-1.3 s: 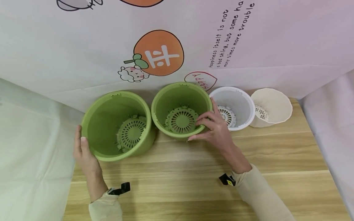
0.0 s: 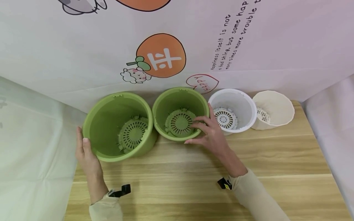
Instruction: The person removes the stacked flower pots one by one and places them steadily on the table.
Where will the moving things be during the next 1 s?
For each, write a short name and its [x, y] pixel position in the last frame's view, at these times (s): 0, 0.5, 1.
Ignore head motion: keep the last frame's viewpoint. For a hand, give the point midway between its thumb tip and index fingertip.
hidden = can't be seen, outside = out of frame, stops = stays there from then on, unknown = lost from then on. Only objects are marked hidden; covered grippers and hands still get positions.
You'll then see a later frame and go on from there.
left hand: [84, 132] [91, 134] [115, 136]
right hand: [192, 136] [192, 129] [199, 124]

